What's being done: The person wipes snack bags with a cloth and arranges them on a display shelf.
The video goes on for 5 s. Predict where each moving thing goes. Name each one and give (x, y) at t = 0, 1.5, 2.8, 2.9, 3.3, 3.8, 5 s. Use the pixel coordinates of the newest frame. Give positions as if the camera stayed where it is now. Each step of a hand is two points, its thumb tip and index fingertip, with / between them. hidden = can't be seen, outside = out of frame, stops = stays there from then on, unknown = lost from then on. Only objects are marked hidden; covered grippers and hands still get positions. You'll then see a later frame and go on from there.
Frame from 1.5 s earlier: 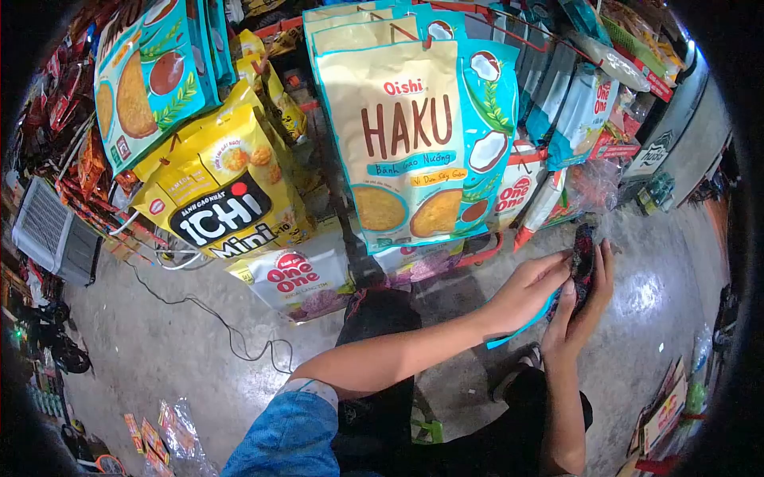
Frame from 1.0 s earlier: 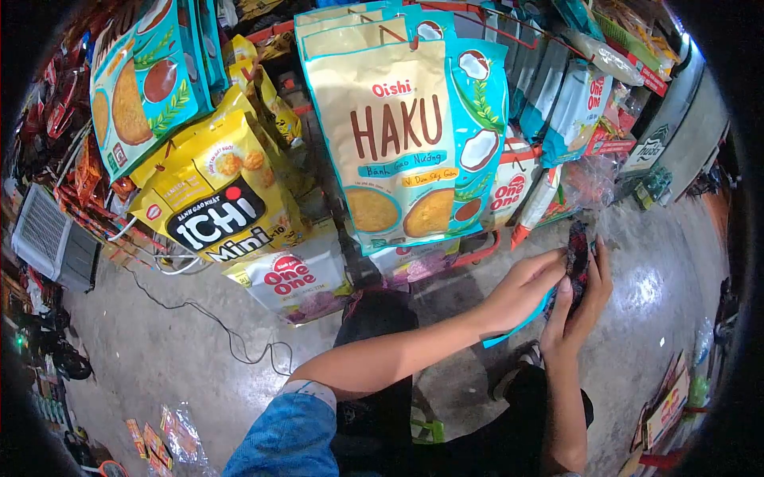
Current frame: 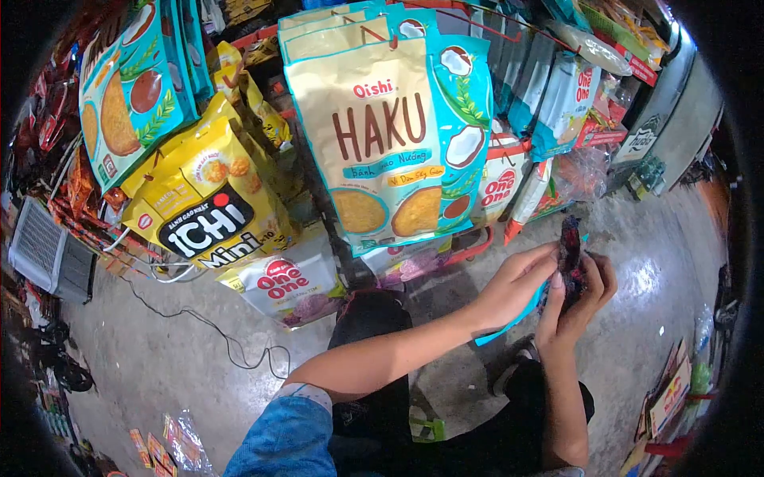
dark multicolored patterned cloth: (571, 260) (569, 270) (565, 301) (587, 295) (553, 288) (555, 290) (618, 277)
teal and cream Oishi Haku snack bag: (523, 312) (532, 307) (547, 305) (555, 302) (585, 276) (585, 277) (548, 291)
left hand: (555, 260)/(569, 255) (548, 259)/(562, 257) (549, 251)/(569, 267) (556, 278)/(560, 284) (551, 248)/(566, 255) (557, 246)/(574, 251) (538, 239)/(552, 261)
right hand: (565, 278)/(591, 253) (563, 290)/(578, 275) (545, 298)/(570, 278) (571, 287)/(595, 269) (541, 304)/(551, 294) (547, 306)/(557, 301) (610, 275)/(622, 270)

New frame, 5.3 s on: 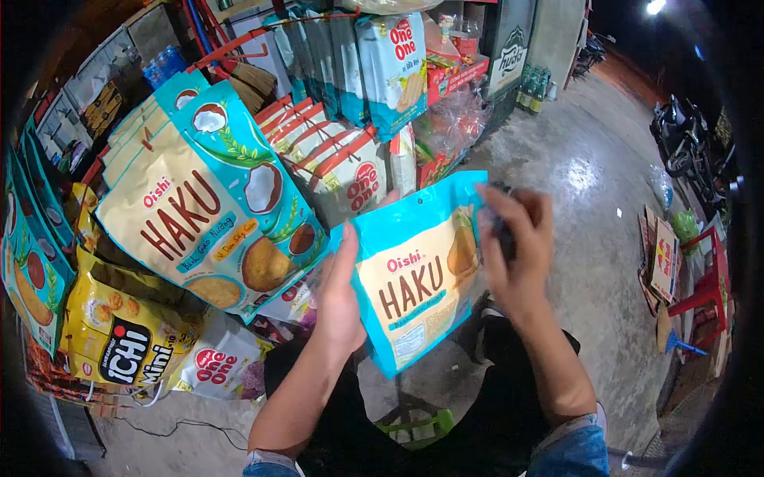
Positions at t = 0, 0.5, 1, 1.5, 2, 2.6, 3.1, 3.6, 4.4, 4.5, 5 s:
dark multicolored patterned cloth: (504, 227) (428, 304) (454, 301) hidden hidden hidden (417, 78) (408, 78) hidden hidden hidden
teal and cream Oishi Haku snack bag: (418, 274) (383, 253) (425, 288) (373, 180) (373, 112) (359, 115) (347, 113) (339, 111) (289, 60) (287, 59) (261, 65)
left hand: (347, 221)/(395, 202) (389, 215)/(383, 147) (471, 243)/(400, 132) (263, 82)/(249, 92) (252, 51)/(247, 63) (254, 93)/(235, 49) (333, 180)/(287, 148) (329, 164)/(268, 125) (352, 243)/(329, 193) (353, 243)/(331, 194) (345, 248)/(321, 198)
right hand: (487, 226)/(487, 191) (406, 324)/(404, 251) (462, 284)/(470, 266) (415, 58)/(414, 71) (364, 5)/(382, 18) (349, 30)/(363, 35) (346, 37)/(367, 35) (303, 61)/(350, 48) (222, 32)/(247, 36) (229, 37)/(245, 34) (259, 94)/(276, 84)

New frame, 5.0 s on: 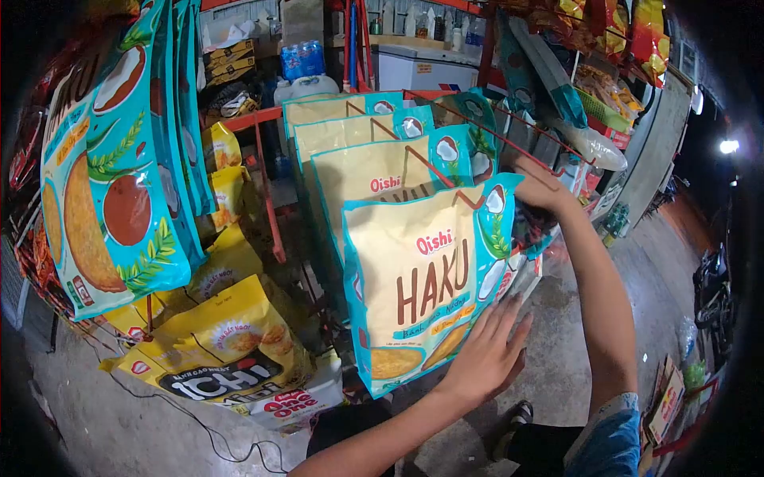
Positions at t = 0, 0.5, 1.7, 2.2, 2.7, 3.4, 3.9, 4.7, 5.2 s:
dark multicolored patterned cloth: hidden (514, 220) (520, 259) outside (204, 444) hidden hidden (592, 432) (610, 384)
teal and cream Oishi Haku snack bag: (101, 179) (101, 179) (101, 179) (101, 179) (36, 240) hidden hidden (594, 374) (582, 358)
left hand: (520, 353)/(528, 311) (526, 355)/(535, 318) (521, 354)/(531, 329) unknown
right hand: (489, 179)/(491, 172) (490, 177)/(503, 164) (508, 238)/(513, 215) (74, 438)/(212, 179) (43, 305)/(105, 324) unknown

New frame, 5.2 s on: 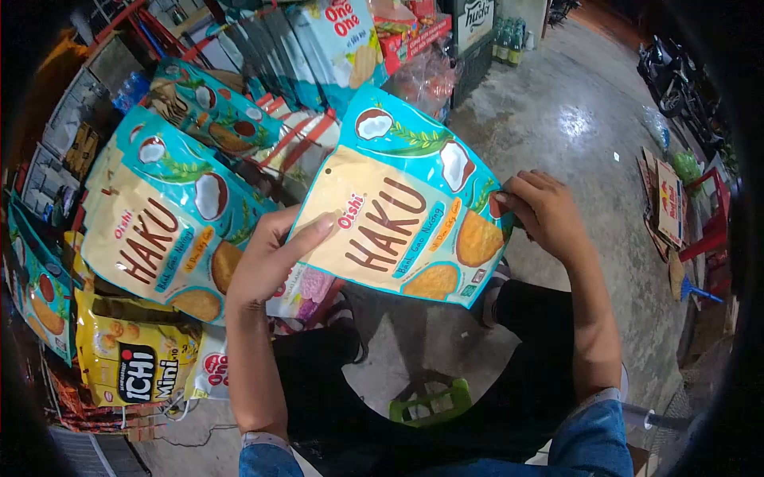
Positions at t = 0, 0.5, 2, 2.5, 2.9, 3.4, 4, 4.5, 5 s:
dark multicolored patterned cloth: (513, 215) (489, 221) (403, 219) (413, 223) (418, 226) (433, 224) (422, 220) (398, 248) (419, 235)
teal and cream Oishi Haku snack bag: (403, 205) (387, 223) (367, 261) (372, 259) (376, 268) (376, 266) (399, 274) (366, 235) (374, 245)
left hand: (326, 219)/(339, 217) (324, 210)/(356, 217) (342, 223)/(386, 223) (345, 225)/(383, 226) (349, 230)/(383, 234) (350, 230)/(384, 231) (376, 234)/(406, 233) (318, 206)/(356, 202) (345, 221)/(379, 223)
right hand: (505, 201)/(518, 199) (487, 215)/(497, 208) (392, 256)/(366, 224) (394, 269)/(371, 239) (398, 270)/(374, 240) (396, 292)/(372, 272) (417, 249)/(400, 204) (382, 317)/(346, 303) (380, 311)/(352, 283)

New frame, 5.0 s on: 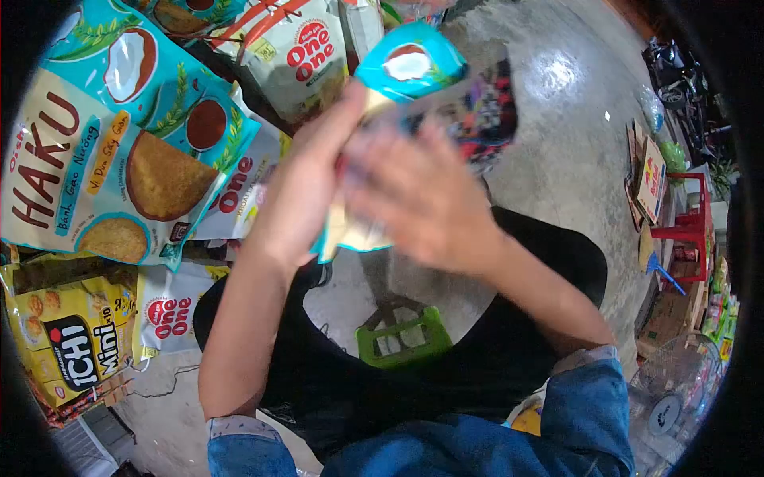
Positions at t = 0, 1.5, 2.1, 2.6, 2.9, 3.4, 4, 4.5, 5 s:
dark multicolored patterned cloth: (454, 125) (504, 115) (507, 141) (426, 239) (458, 184) (324, 200) (341, 173) (384, 86) (439, 117)
teal and cream Oishi Haku snack bag: (384, 131) (407, 145) (412, 160) (396, 132) (401, 133) (382, 123) (388, 113) (393, 95) (373, 88)
left hand: (344, 87)/(387, 104) (342, 69)/(382, 78) (363, 81)/(354, 55) (345, 79)/(376, 92) (363, 55)/(405, 82) (322, 58)/(367, 82) (327, 67)/(379, 83) (291, 82)/(335, 43) (293, 61)/(343, 44)
right hand: (380, 233)/(345, 188) (517, 80)/(497, 76) (460, 145)/(473, 137) (395, 227)/(406, 209) (452, 103)/(448, 95) (347, 256)/(293, 239) (378, 220)/(328, 220) (381, 133)/(350, 80) (460, 64)/(453, 45)

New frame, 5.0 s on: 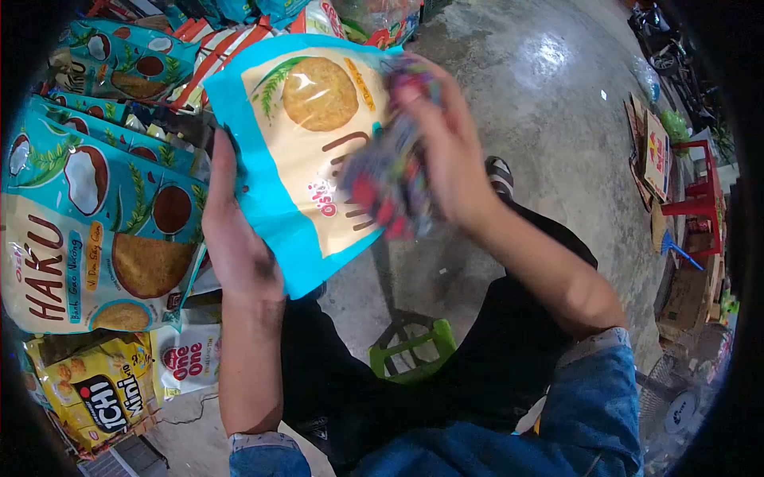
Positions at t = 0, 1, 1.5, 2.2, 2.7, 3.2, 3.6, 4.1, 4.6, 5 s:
dark multicolored patterned cloth: (394, 161) (377, 154) (443, 77) (342, 217) (337, 340) (375, 327) (406, 215) outside outside outside
teal and cream Oishi Haku snack bag: (313, 149) (312, 127) (362, 173) (352, 136) (420, 199) (337, 160) (301, 183) (91, 111) (109, 56) (124, 54)
left hand: (225, 143)/(274, 106) (195, 146)/(239, 102) (283, 141)/(359, 114) (235, 137)/(309, 106) (359, 156)/(422, 154) (270, 142)/(313, 133) (231, 154)/(275, 130) unknown
right hand: (407, 96)/(401, 71) (370, 210)/(357, 152) (432, 66)/(433, 40) (346, 275)/(294, 252) (355, 357)/(337, 338) (374, 331)/(350, 312) (382, 211)/(382, 158) unknown

